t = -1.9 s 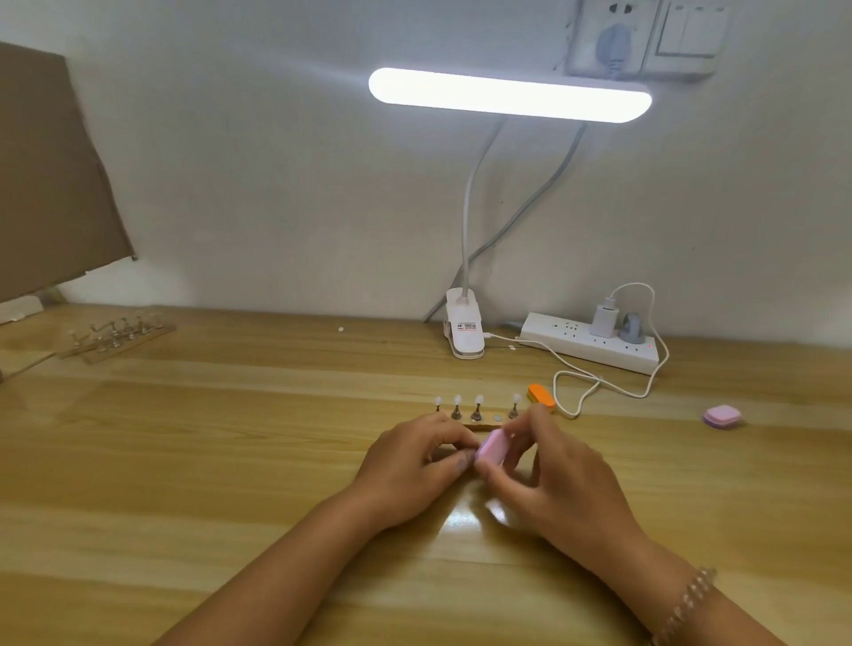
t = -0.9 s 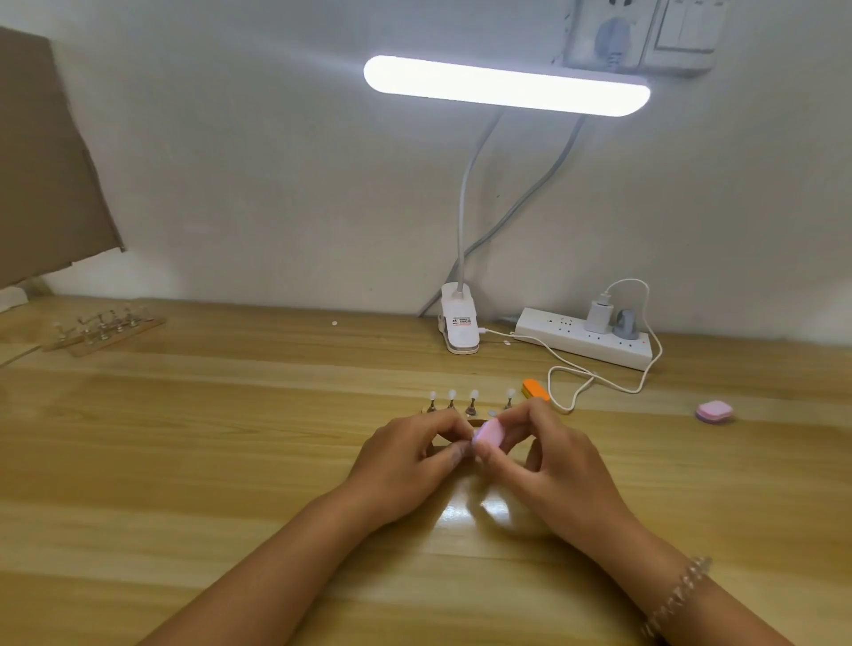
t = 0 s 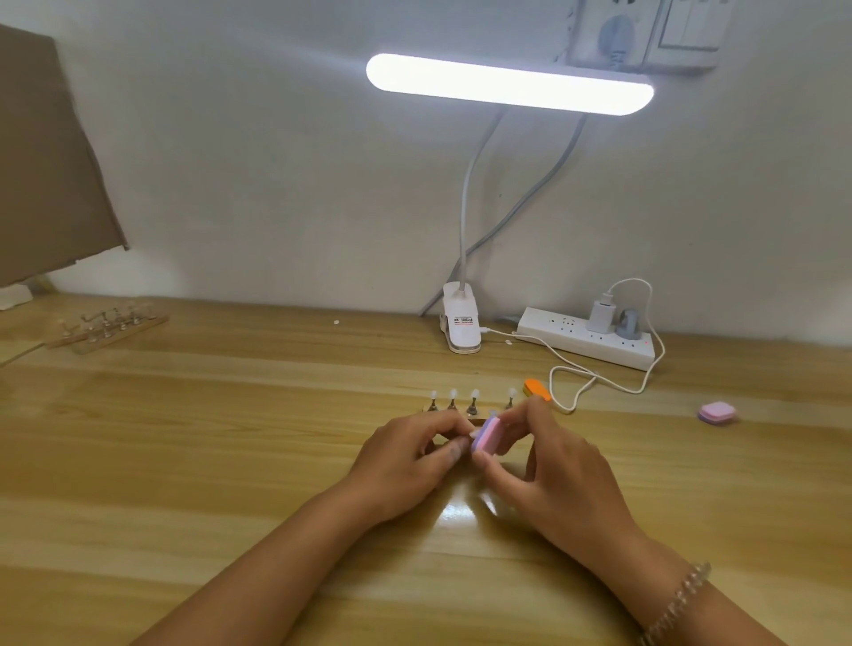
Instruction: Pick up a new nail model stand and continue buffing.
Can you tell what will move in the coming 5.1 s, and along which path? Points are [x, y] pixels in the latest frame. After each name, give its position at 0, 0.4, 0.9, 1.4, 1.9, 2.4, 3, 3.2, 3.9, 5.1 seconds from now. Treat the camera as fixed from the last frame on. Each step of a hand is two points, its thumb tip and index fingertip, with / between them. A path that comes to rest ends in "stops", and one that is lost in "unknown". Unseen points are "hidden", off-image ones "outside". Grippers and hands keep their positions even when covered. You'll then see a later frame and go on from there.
pink nail buffer block: [487, 436] [482, 442] [475, 450] [482, 443] [495, 432] [496, 431] [479, 452] [494, 432] [478, 446] [492, 433]
right hand: [473, 462]/[497, 435] [470, 464]/[496, 436] [464, 478]/[485, 443] [470, 465]/[490, 439] [478, 455]/[501, 431] [478, 453]/[506, 431] [466, 477]/[490, 449] [475, 457]/[500, 434] [467, 464]/[487, 440] [481, 444]/[497, 433]

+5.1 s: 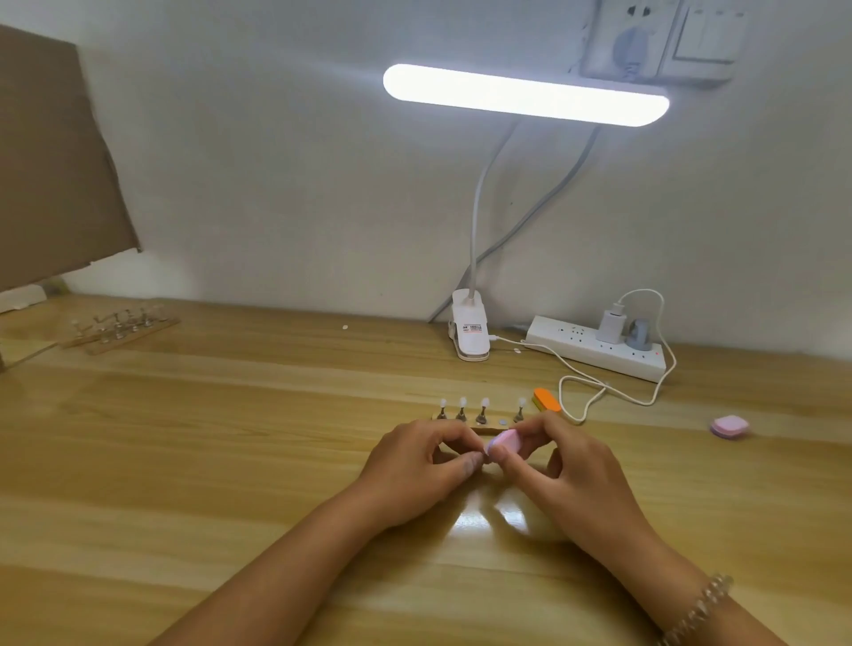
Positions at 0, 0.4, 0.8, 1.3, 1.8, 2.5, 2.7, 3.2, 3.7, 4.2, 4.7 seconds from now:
pink nail buffer block: [503, 444] [497, 449] [492, 453] [489, 455] [500, 452] [495, 449] [485, 458] [492, 452] [496, 446] [503, 445] [504, 441]
right hand: [492, 454]/[508, 443] [482, 469]/[498, 446] [480, 471]/[494, 450] [480, 475]/[496, 454] [486, 462]/[508, 450] [483, 463]/[491, 442] [480, 472]/[484, 446] [482, 471]/[491, 442] [486, 468]/[490, 430] [488, 464]/[503, 438] [491, 455]/[498, 427]

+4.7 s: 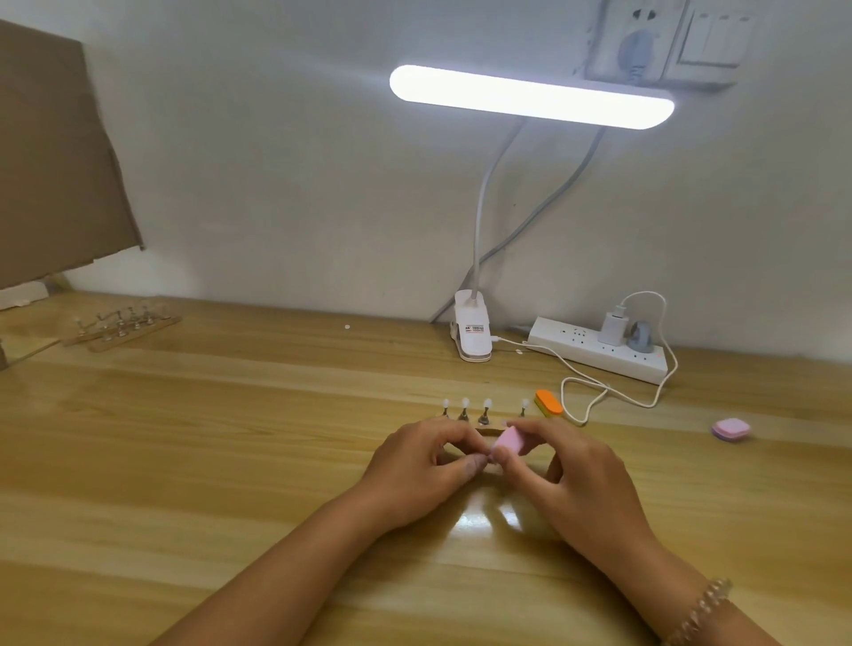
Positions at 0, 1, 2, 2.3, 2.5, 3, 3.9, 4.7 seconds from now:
pink nail buffer block: [507, 442] [490, 454] [488, 459] [495, 453] [488, 459] [491, 453] stops
right hand: [495, 455]/[501, 427] [482, 472]/[486, 438] [482, 479]/[479, 437] [485, 469]/[486, 435] [481, 476]/[481, 439] [483, 472]/[484, 434] [488, 462]/[491, 437] [484, 465]/[488, 429]

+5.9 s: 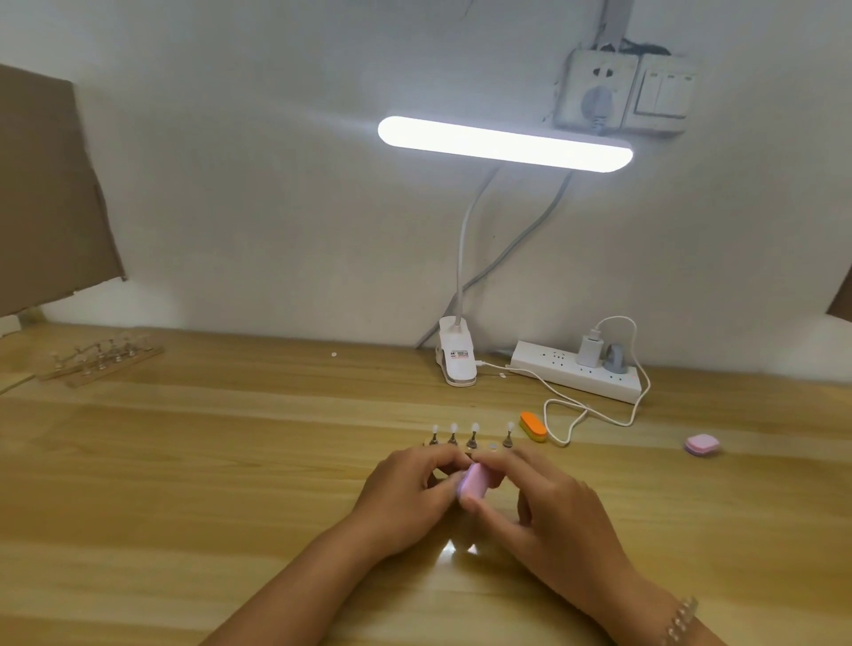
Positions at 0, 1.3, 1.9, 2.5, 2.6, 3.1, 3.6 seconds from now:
pink nail buffer block: [473, 482] [480, 472] [501, 464] [506, 483] stops
small metal nail stand with nail tip: hidden hidden [480, 473] [475, 464] [476, 460] [500, 411] [500, 411]
left hand: [472, 474]/[485, 478] [479, 473]/[489, 475] [482, 484]/[487, 479] [469, 474]/[481, 470] [472, 473]/[481, 467] [453, 453]/[447, 449] [499, 502]/[489, 466]
right hand: [470, 494]/[471, 460] [475, 480]/[484, 452] [484, 477]/[492, 452] [466, 489]/[474, 454] [469, 473]/[474, 461] [490, 437]/[496, 405] [494, 437]/[500, 428]

